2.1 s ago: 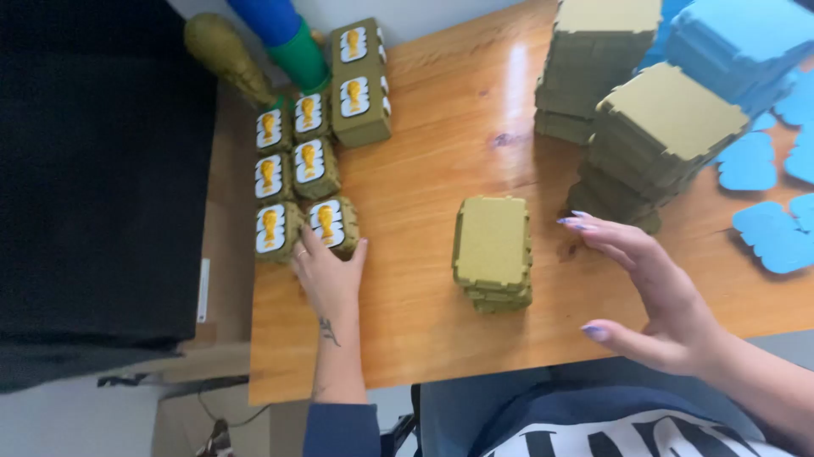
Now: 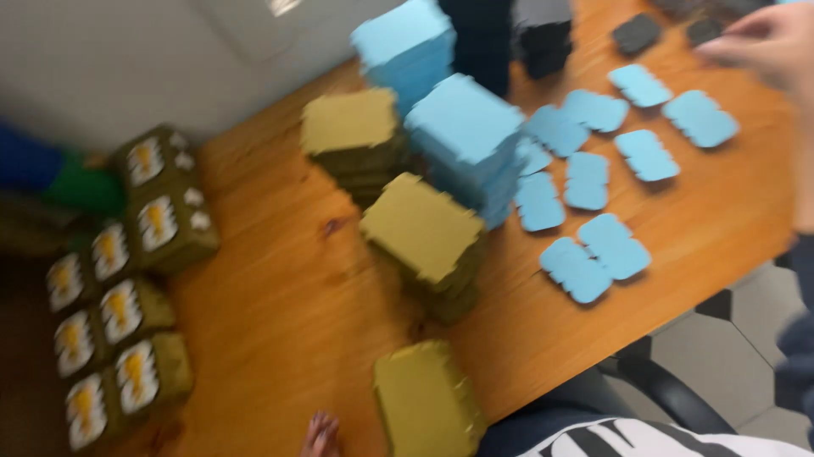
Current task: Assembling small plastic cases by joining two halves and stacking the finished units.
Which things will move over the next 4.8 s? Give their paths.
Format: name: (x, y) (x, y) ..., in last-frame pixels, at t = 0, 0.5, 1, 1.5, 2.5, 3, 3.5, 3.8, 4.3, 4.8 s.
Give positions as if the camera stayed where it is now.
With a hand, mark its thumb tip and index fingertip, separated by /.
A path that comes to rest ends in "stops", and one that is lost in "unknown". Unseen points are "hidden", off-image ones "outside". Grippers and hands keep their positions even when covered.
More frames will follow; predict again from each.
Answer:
gold plastic case: (424, 400) (424, 400) (424, 400) (436, 424) (430, 430) (429, 429) (428, 428) (424, 455) (351, 363) (341, 383)
trophy emblem plate with black back: hidden (495, 424) outside (410, 446) (411, 441) (410, 437) (410, 442) outside (349, 395) (334, 419)
right hand: (673, 111)/(685, 81) (577, 435)/(470, 366) outside/(440, 345) outside/(417, 357) outside/(416, 357) outside/(415, 358) outside/(419, 358) outside/(395, 382) (362, 410)/(343, 287) outside/(343, 295)

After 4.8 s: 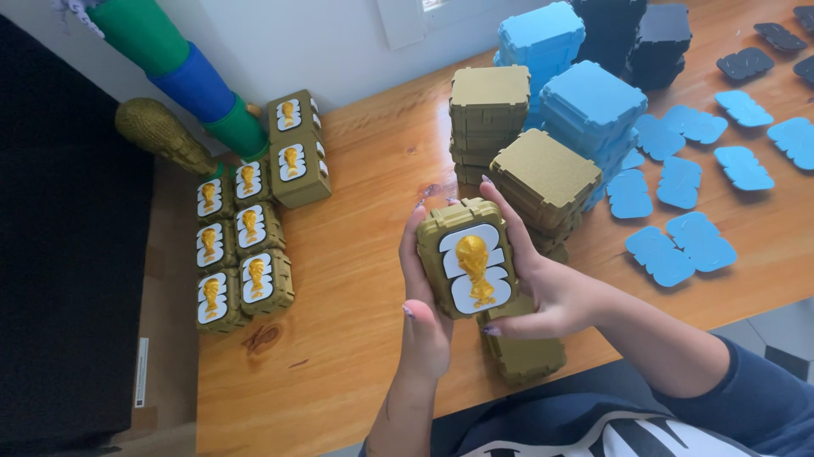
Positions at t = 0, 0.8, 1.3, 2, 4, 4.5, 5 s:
trophy emblem plate with black back: (474, 269) (483, 275) (481, 275) (474, 263) hidden outside (754, 270)
left hand: (401, 307)/(418, 212) (447, 267)/(438, 214) (444, 267)/(434, 215) (421, 262)/(421, 211) unknown
right hand: (494, 330)/(492, 185) (515, 233)/(479, 203) (510, 231)/(477, 205) (519, 227)/(473, 182) outside outside outside/(691, 250)

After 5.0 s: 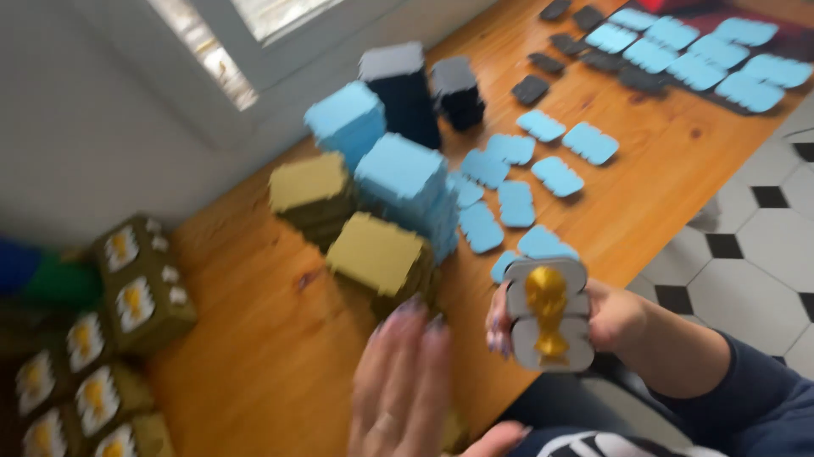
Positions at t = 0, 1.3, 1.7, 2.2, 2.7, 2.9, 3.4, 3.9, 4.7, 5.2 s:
gold plastic case: hidden (426, 411) (424, 410) (421, 411) (426, 406) (423, 410) (354, 404) (349, 410) (345, 404) (349, 393)
trophy emblem plate with black back: (548, 314) (405, 419) (404, 418) (399, 419) (401, 417) (398, 425) (341, 443) (339, 455) (331, 455) (332, 441)
left hand: (520, 423)/(442, 332) outside/(380, 384) outside/(378, 381) outside/(364, 374) (435, 448)/(387, 387) outside/(365, 381) outside/(279, 401) outside/(268, 417) outside/(266, 413) outside/(259, 410)
right hand: (603, 323)/(504, 303) outside/(408, 354) outside/(406, 354) outside/(405, 352) outside/(408, 351) outside/(408, 354) outside/(333, 339) outside/(325, 345) (349, 452)/(314, 353) (353, 419)/(316, 341)

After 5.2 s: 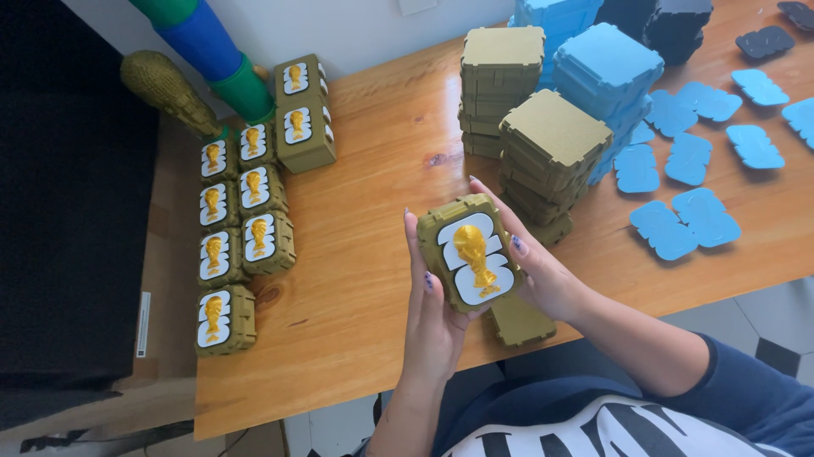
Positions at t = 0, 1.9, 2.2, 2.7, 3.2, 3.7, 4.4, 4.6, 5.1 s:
gold plastic case: (469, 253) hidden hidden (278, 281) stops
gold plastic case: (521, 321) hidden hidden (499, 288) (516, 268) (516, 268) (516, 268) (502, 286) (497, 287)
trophy emblem plate with black back: (476, 259) hidden hidden hidden (280, 277) stops
trophy emblem plate with black back: hidden hidden hidden hidden (564, 307) (577, 267) (614, 261) (599, 267) (511, 303)
right hand: (508, 246)/(476, 187) outside outside outside (601, 340)/(557, 256) (595, 312)/(566, 240) (647, 257)/(595, 218) (633, 267)/(579, 224) (532, 349)/(511, 257)

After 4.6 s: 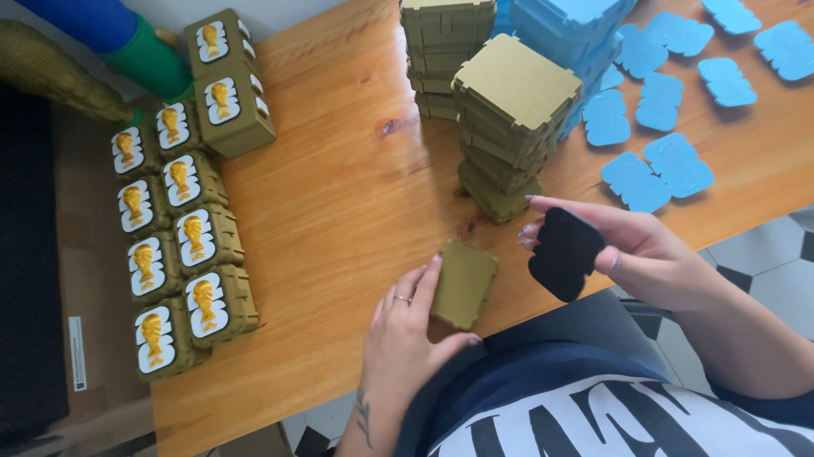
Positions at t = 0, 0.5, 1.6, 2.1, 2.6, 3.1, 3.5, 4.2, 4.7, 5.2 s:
trophy emblem plate with black back: (566, 254) (473, 302) hidden (563, 349) (626, 336) (495, 300) (460, 290) (442, 283) (456, 293) (455, 290)
left hand: (480, 348)/(435, 258) (498, 356)/(500, 281) (357, 363)/(354, 318) (485, 396)/(502, 377) (453, 358)/(424, 271) (492, 364)/(426, 247) (465, 329)/(449, 250) (456, 328)/(423, 241) (463, 333)/(444, 258) (461, 332)/(442, 257)
right hand: (602, 255)/(542, 203) (497, 362)/(465, 259) (574, 359)/(556, 320) (596, 356)/(557, 336) (645, 340)/(619, 330) (517, 299)/(497, 299) (486, 341)/(473, 243) (500, 352)/(468, 235) (486, 341)/(463, 241) (483, 340)/(460, 240)

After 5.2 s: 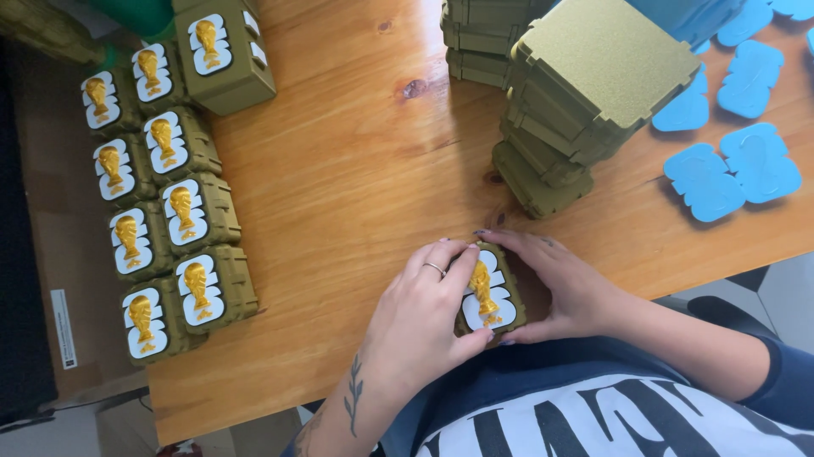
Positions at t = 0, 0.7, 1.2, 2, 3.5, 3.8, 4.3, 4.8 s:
gold plastic case: (487, 292) (488, 288) (448, 269) (441, 250) (445, 248) (445, 245) (412, 262) (213, 378)
trophy emblem plate with black back: (485, 291) (484, 288) (454, 275) (444, 255) (449, 252) (449, 249) (410, 272) (200, 381)
left hand: (488, 337)/(472, 251) (501, 324)/(473, 250) (407, 278)/(409, 225) (423, 261)/(423, 219) (416, 260)/(428, 222) (392, 257)/(426, 218) (456, 304)/(356, 254) (223, 429)/(159, 370)
right hand: (508, 343)/(490, 231) (506, 341)/(488, 231) (488, 327)/(462, 209) (475, 271)/(440, 200) (477, 237)/(446, 207) (493, 219)/(444, 202) (451, 252)/(431, 229) (434, 301)/(410, 260)

